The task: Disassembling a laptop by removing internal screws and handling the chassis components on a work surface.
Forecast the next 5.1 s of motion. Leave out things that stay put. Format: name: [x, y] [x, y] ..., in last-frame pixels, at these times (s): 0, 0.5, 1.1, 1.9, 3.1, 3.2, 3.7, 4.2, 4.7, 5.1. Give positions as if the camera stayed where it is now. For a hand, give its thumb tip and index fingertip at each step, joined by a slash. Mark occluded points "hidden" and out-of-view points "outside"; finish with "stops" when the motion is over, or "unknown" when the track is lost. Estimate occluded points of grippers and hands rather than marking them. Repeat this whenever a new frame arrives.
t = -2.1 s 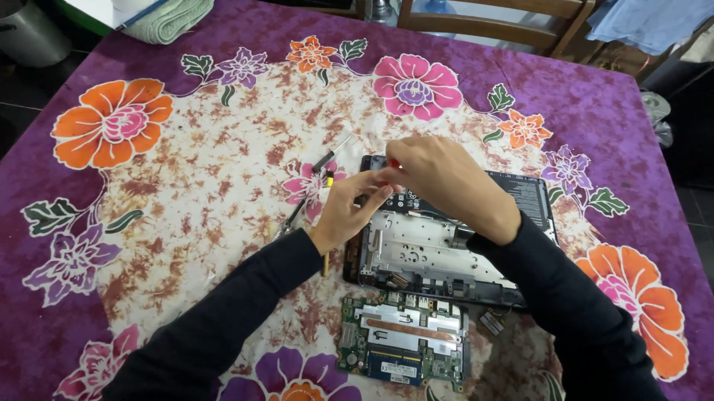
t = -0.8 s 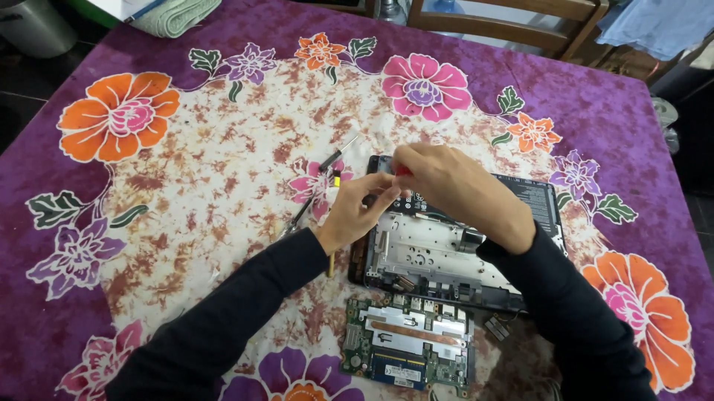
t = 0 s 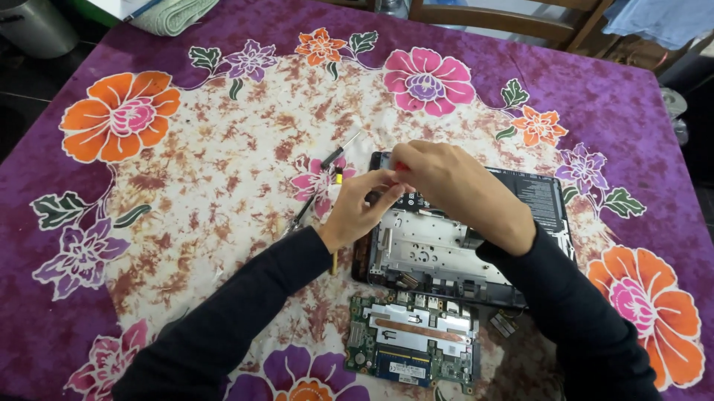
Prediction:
right hand: [390, 181]/[402, 173] [396, 171]/[415, 162] [399, 178]/[411, 165] [395, 173]/[414, 163] [390, 178]/[401, 163] [392, 182]/[401, 172] [392, 177]/[408, 168] [391, 173]/[406, 161] [391, 182]/[403, 171] [396, 177]/[408, 172]

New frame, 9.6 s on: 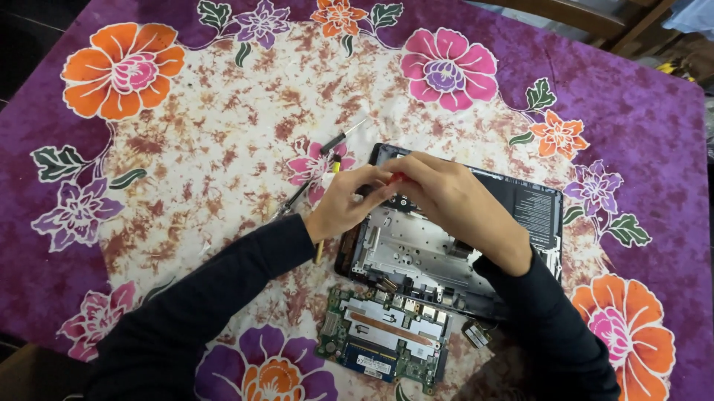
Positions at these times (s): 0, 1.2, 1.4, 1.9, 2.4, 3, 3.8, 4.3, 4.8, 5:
right hand: [386, 181]/[384, 177] [395, 179]/[398, 176] [393, 181]/[388, 168] [394, 183]/[396, 178] [391, 183]/[406, 180] [397, 184]/[403, 178] [399, 184]/[406, 176] [392, 183]/[395, 177] [401, 184]/[411, 181] [393, 184]/[404, 175]

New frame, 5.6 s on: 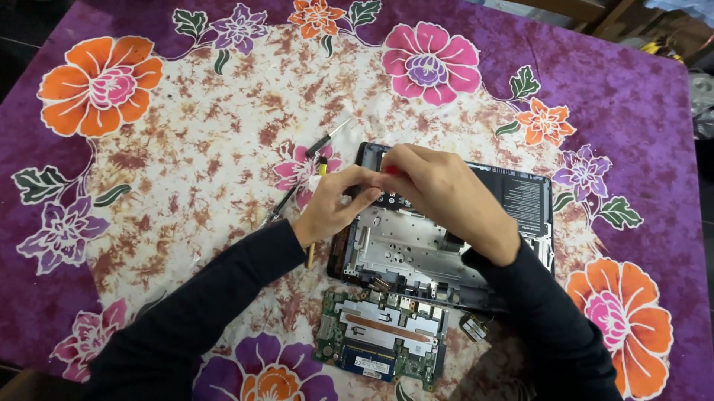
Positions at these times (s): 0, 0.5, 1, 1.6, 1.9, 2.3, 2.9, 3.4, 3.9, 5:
right hand: [380, 178]/[388, 174] [378, 181]/[389, 172] [375, 181]/[381, 179] [378, 181]/[391, 173] [378, 181]/[388, 173] [374, 181]/[389, 175] [377, 184]/[382, 178] [379, 184]/[386, 177] [369, 189]/[370, 179] [378, 188]/[397, 184]

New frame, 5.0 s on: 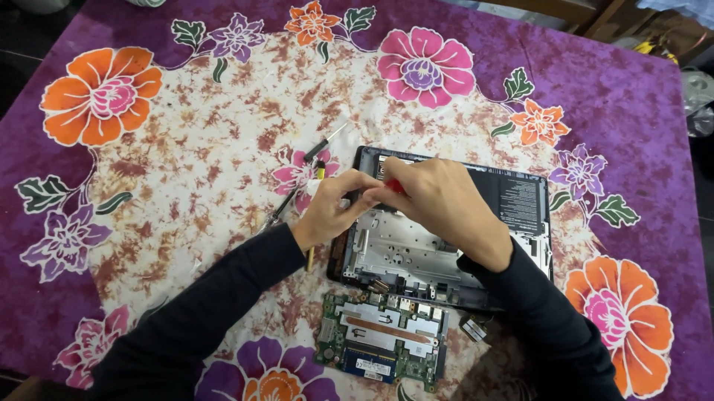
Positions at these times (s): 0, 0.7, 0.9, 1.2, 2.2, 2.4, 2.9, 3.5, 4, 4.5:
red-handled screwdriver: [392, 186] [424, 193] [449, 212] [481, 239] [496, 254] [494, 252] [488, 252] [500, 256] [504, 263] [498, 262]
left hand: [383, 194]/[389, 188] [360, 186]/[381, 173] [383, 204]/[398, 196] [436, 255]/[449, 237] [464, 265]/[469, 259] [463, 259]/[463, 259] [452, 255]/[449, 248] [424, 229]/[429, 230] [440, 251]/[429, 237] [435, 251]/[423, 230]
right hand: [375, 192]/[394, 187] [443, 179]/[434, 176] [470, 209]/[462, 199] [499, 246]/[492, 233] [516, 251]/[500, 247] [513, 248]/[499, 248] [512, 250]/[497, 256] [516, 272]/[522, 258] [525, 273]/[522, 256] [509, 275]/[513, 255]

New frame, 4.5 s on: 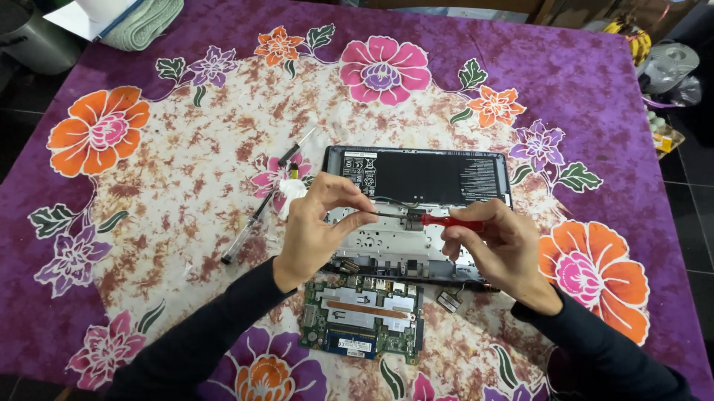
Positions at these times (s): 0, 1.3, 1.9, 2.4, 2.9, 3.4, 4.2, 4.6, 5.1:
red-handled screwdriver: [431, 219] [540, 177] [526, 193] [524, 192] [524, 192] [537, 183] stops
left hand: [374, 217]/[358, 197] [475, 207]/[493, 200] [475, 209]/[491, 202] [476, 209]/[492, 201] [475, 205]/[488, 198] [534, 206]/[523, 196] [531, 197]/[526, 186] stops
right hand: [445, 231]/[447, 214] [557, 162]/[556, 161] [538, 179]/[539, 180] [530, 177]/[532, 179] [530, 178]/[536, 182] [532, 176]/[541, 185] [525, 180]/[534, 180] [532, 186]/[530, 175] [521, 179]/[541, 187]

